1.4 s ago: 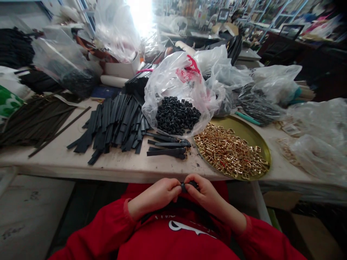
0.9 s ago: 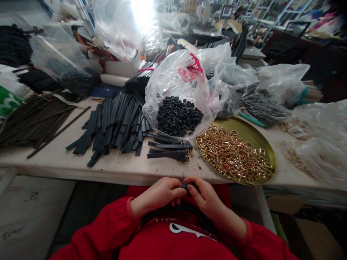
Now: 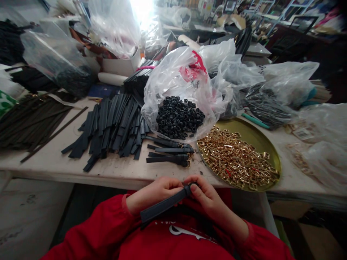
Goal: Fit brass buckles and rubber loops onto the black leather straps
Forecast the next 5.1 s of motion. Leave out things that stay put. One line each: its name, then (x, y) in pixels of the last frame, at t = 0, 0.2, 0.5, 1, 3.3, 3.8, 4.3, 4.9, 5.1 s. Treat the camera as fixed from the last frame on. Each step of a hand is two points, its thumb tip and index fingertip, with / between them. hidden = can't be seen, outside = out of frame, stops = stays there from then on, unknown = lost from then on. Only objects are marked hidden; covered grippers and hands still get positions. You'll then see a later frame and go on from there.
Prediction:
black leather strap with fitted loops: (167, 203) (166, 201) (183, 187) (172, 161) hidden hidden hidden hidden hidden
left hand: (187, 191)/(183, 202) (186, 187)/(183, 199) (186, 193)/(185, 201) (167, 162)/(169, 146) (171, 160)/(168, 157) unknown
right hand: (191, 186)/(185, 185) (191, 186)/(185, 183) (188, 188)/(182, 182) (173, 161)/(174, 146) unknown

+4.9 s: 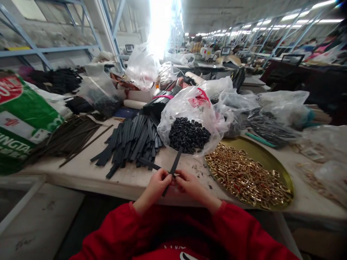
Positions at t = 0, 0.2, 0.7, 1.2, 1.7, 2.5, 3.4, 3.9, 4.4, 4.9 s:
black leather strap: (173, 171) (171, 168) (176, 172) (176, 206) (179, 195) (183, 198) (191, 186) (190, 190) (194, 191) (195, 174)
black rubber loop: hidden hidden hidden hidden hidden (205, 171) (196, 183) (197, 193) (203, 180) hidden
left hand: (172, 175)/(170, 177) (170, 173)/(171, 168) (170, 179)/(173, 176) (189, 183)/(194, 185) (189, 179)/(194, 176) (192, 181)/(198, 179) (193, 187)/(193, 196) (182, 180)/(180, 177) (194, 196)/(192, 202) (196, 177)/(195, 185)
right hand: (174, 177)/(171, 172) (173, 176)/(169, 173) (191, 155)/(187, 158) (198, 171)/(193, 175) (204, 150)/(202, 150) (207, 167)/(203, 166) (198, 183)/(195, 182) (196, 193)/(194, 193) (205, 178)/(206, 180) (217, 171)/(216, 172)

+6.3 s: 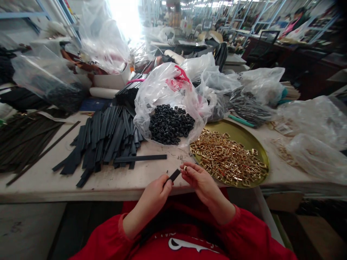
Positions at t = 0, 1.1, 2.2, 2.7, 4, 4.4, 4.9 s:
black leather strap: (173, 177) (179, 179) (172, 165) (162, 168) (173, 180) (175, 184) (179, 189)
brass buckle: (185, 168) (179, 183) hidden hidden (173, 176) (175, 179) (185, 182)
black rubber loop: hidden hidden hidden (177, 139) (177, 179) (180, 185) (184, 188)
left hand: (172, 178)/(174, 186) (179, 183)/(177, 190) (175, 168)/(174, 168) (167, 159)/(168, 162) (176, 179)/(178, 172) (177, 182)/(174, 176) (181, 189)/(178, 190)
right hand: (186, 169)/(185, 165) (181, 179)/(181, 184) (177, 154)/(178, 160) (179, 142)/(179, 143) (179, 174)/(180, 174) (180, 181)/(177, 180) (185, 186)/(186, 190)

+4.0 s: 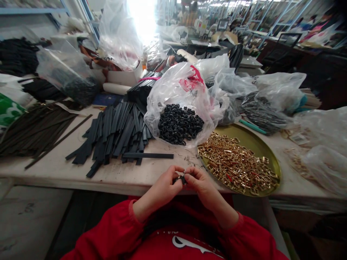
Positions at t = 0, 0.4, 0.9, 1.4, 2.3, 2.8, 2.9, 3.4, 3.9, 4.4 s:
black leather strap: (179, 180) (181, 184) (184, 189) (185, 193) (186, 196) (183, 186) (182, 184) (169, 168) (169, 165) (169, 165)
black leather strap: (149, 155) (149, 155) (149, 155) (149, 155) (149, 155) (149, 155) (149, 155) (149, 155) (178, 187) (160, 188)
brass buckle: (179, 176) (181, 179) (191, 183) hidden hidden hidden hidden hidden hidden (191, 165)
black rubber loop: (184, 180) (186, 185) (189, 188) (186, 192) (186, 195) hidden hidden hidden hidden (187, 164)
left hand: (183, 180)/(184, 173) (184, 183)/(181, 177) (188, 190)/(184, 190) (187, 192)/(183, 190) (188, 199)/(186, 195) (183, 189)/(181, 200) (184, 188)/(181, 198) (161, 159)/(161, 153) (181, 195)/(187, 184) (171, 170)/(175, 165)
right hand: (186, 174)/(187, 175) (187, 181)/(183, 180) (192, 187)/(192, 191) (189, 188)/(188, 190) (190, 194)/(189, 196) (186, 184)/(183, 183) (186, 184)/(182, 184) (182, 161)/(183, 163) (185, 157)/(182, 158) (182, 141)/(183, 140)

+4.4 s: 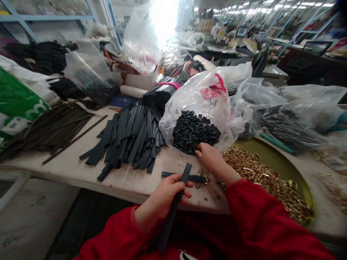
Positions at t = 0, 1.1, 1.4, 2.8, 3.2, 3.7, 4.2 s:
black leather strap: (175, 206) (194, 192) (195, 189) (204, 206) (202, 194) (201, 189) (202, 203)
black rubber loop: hidden (204, 180) (202, 183) (205, 200) hidden hidden hidden
brass buckle: hidden hidden hidden hidden (219, 172) (218, 173) (208, 193)
left hand: (188, 187)/(191, 180) (194, 192)/(196, 190) (193, 189)/(192, 192) (202, 208)/(203, 209) (203, 200)/(203, 197) (199, 192)/(198, 198) (202, 204)/(205, 210)
right hand: (198, 151)/(199, 151) (207, 180)/(205, 183) (206, 182)/(201, 187) (207, 200)/(205, 201) (217, 178)/(215, 179) (218, 175)/(219, 177) (210, 193)/(203, 193)

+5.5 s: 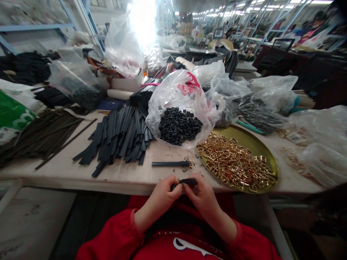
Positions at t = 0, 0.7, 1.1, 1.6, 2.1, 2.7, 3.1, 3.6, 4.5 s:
black leather strap: (184, 182) (176, 160) (173, 158) (175, 161) (177, 165) (180, 171) (184, 170) (181, 172) (183, 175)
black rubber loop: hidden hidden (183, 141) (185, 159) (181, 164) (186, 168) (188, 166) (186, 167) (189, 172)
left hand: (182, 185)/(178, 191) (177, 163)/(178, 165) (174, 159)/(173, 164) (174, 163)/(173, 168) (179, 167)/(176, 173) (181, 174)/(183, 173) (185, 172)/(183, 178) (184, 171)/(184, 177) (181, 178)/(183, 171)
right hand: (185, 184)/(186, 185) (186, 144)/(183, 143) (184, 143)/(185, 144) (187, 158)/(184, 156) (188, 167)/(178, 158) (188, 166)/(183, 158) (191, 162)/(188, 156) (188, 163)/(187, 157) (187, 173)/(184, 171)

